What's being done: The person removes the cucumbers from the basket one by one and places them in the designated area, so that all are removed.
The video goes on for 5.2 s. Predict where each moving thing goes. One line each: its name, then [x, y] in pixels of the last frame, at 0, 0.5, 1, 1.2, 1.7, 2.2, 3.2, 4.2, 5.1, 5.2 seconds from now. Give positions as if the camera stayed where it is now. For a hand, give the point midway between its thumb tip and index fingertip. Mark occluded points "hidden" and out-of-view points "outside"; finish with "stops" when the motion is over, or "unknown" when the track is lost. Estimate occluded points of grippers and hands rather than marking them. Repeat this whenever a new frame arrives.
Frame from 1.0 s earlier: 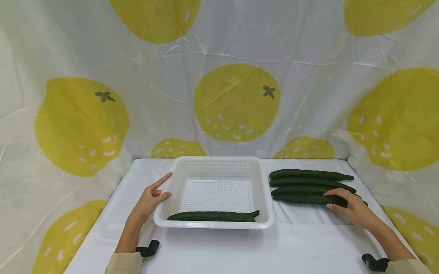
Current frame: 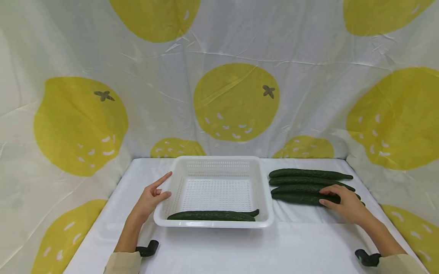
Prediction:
dark green cucumber: [212, 216] [212, 216] [212, 216] [212, 216] [212, 216] [212, 216] [211, 216] [218, 197] [247, 184] [252, 184]
right hand: [315, 198] [292, 188] [263, 185] [252, 187] [225, 195] [208, 203] [207, 218] [215, 199] [246, 186] [251, 186]

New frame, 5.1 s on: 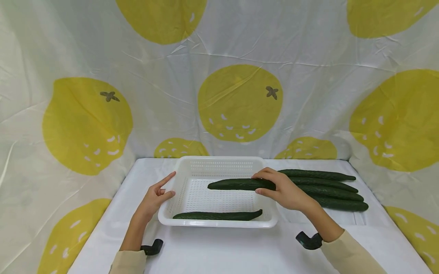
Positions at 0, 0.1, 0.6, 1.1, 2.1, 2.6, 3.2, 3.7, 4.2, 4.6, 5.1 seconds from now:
dark green cucumber: [250, 184] [256, 184] [280, 185] [305, 187] [320, 205] [320, 207] [319, 206] [319, 210] stops
right hand: [250, 186] [255, 186] [279, 185] [304, 188] [317, 206] [316, 209] [314, 208] [304, 196] [278, 185] [251, 189] [226, 196]

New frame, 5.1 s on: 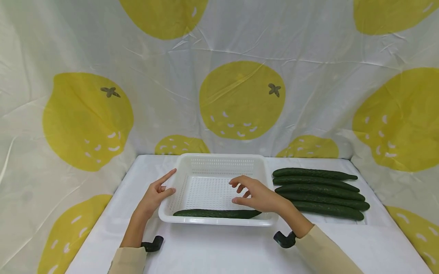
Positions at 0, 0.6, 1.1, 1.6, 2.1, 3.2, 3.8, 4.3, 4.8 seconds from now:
dark green cucumber with curved stem: [218, 214] [218, 214] [218, 214] [220, 215] [222, 212] [239, 190] [268, 187] [300, 194] [325, 205]
right hand: [227, 194] [216, 207] [216, 215] [217, 218] [218, 215] [241, 192] [268, 189] [297, 195] [320, 205]

